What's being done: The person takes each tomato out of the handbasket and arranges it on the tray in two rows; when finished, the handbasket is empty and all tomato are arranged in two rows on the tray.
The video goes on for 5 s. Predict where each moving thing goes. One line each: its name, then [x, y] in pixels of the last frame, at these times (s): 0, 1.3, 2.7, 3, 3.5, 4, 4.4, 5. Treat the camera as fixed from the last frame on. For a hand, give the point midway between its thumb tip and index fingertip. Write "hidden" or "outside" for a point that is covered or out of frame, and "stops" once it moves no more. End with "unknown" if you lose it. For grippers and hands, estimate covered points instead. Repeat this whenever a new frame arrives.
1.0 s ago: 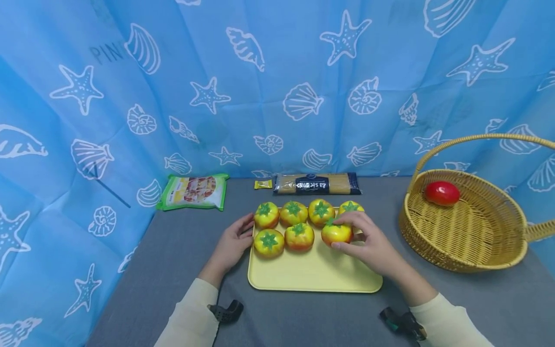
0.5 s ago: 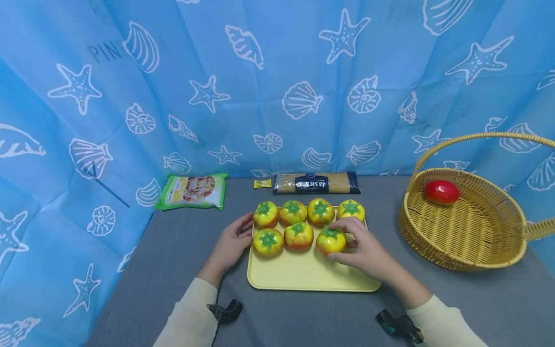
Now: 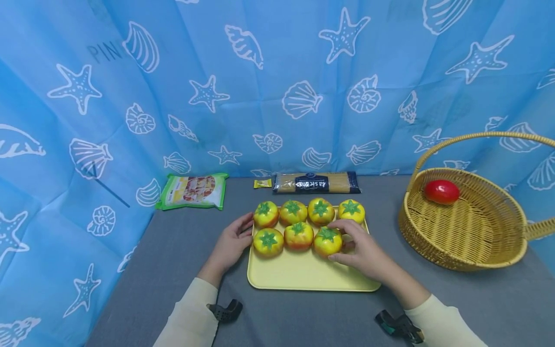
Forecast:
right hand: [334, 243] [338, 238] [391, 201] [412, 189] [444, 173] [463, 163] [472, 157] [477, 151]

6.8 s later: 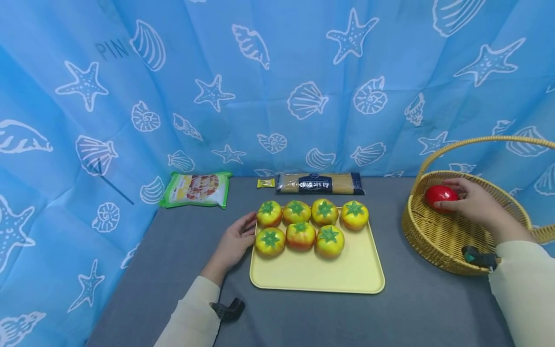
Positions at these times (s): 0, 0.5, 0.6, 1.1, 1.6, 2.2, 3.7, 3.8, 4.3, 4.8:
yellow-red tomato with green stem: [442, 197] [446, 192] [446, 190] [453, 184] [452, 190] [445, 197] [374, 236] [372, 237] [366, 241] hidden
right hand: [448, 192] [448, 190] [448, 188] [451, 179] [449, 185] [440, 196] [377, 231] [374, 235] [368, 244] unknown

